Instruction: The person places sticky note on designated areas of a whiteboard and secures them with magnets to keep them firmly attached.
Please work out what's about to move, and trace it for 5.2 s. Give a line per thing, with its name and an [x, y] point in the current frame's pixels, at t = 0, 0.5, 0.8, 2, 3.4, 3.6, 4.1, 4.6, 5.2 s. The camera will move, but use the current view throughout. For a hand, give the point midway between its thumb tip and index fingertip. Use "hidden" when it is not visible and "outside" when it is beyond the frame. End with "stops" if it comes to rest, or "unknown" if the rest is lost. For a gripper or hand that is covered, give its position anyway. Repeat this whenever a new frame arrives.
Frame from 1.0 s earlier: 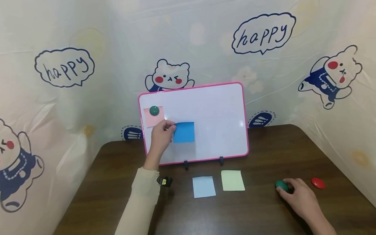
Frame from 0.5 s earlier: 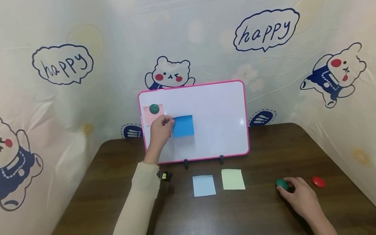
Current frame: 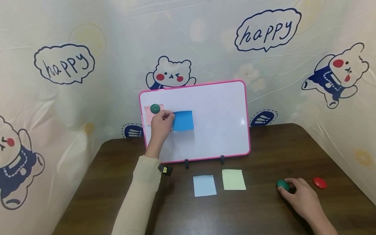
dark blue sticky note: [183, 121] [183, 118] [182, 114] stops
green round magnet: [283, 185] [283, 185] [283, 185] [283, 185] [269, 177] [264, 175] [250, 162] [241, 150] [223, 139]
left hand: [167, 114] [167, 110] [165, 107] stops
right hand: [277, 185] [277, 184] [277, 185] [277, 184] [261, 178] [256, 175] [244, 163] [234, 152] [216, 141]

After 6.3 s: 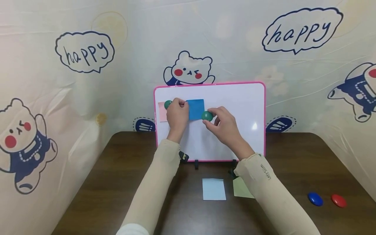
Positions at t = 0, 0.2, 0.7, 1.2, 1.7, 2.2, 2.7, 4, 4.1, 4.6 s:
green round magnet: [207, 117] [207, 116] [200, 113] [199, 107] [198, 106] [197, 104] stops
left hand: [180, 103] [180, 103] [179, 104] [181, 102] [184, 108] [184, 108] [184, 108] [185, 113] [185, 115] [190, 139]
right hand: [200, 117] [199, 116] [194, 112] [192, 106] [191, 105] [190, 103] [189, 102] [200, 106] [205, 109] [229, 138]

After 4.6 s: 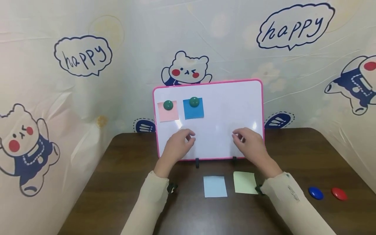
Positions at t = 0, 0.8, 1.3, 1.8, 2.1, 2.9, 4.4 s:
left hand: [189, 138] [200, 173] [201, 175] [200, 179] [200, 180] [200, 177] [204, 166]
right hand: [228, 135] [294, 172] [308, 183] [309, 186] [309, 187] stops

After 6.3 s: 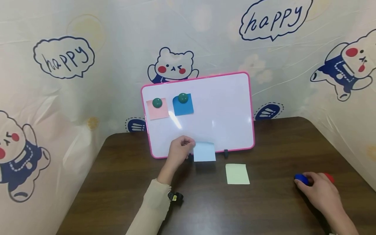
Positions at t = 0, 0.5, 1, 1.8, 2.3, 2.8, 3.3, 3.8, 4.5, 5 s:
light blue sticky note: [204, 152] [206, 145] [208, 140] [207, 127] [208, 121] [207, 114] [207, 109] [207, 106] [207, 103] [207, 103]
left hand: [189, 142] [191, 136] [191, 131] [190, 119] [191, 113] [190, 106] [191, 101] [191, 98] [193, 95] [192, 94]

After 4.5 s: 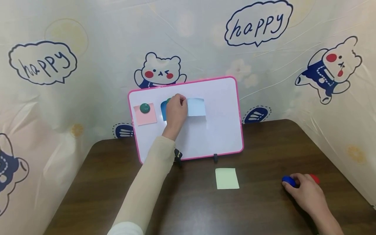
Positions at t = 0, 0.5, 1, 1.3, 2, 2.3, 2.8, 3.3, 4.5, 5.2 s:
blue round magnet: [288, 181] [289, 182] [289, 182] [289, 182] [289, 183] [289, 182] [289, 182] [289, 182] [290, 182] [276, 171]

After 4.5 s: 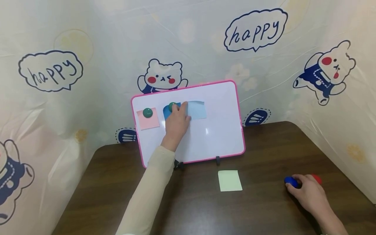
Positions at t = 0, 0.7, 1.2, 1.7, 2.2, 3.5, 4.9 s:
blue round magnet: [291, 182] [278, 171] [259, 159] [250, 151] [241, 144] [229, 131] [208, 115]
right hand: [286, 180] [270, 172] [253, 160] [244, 152] [235, 146] [222, 133] [202, 116]

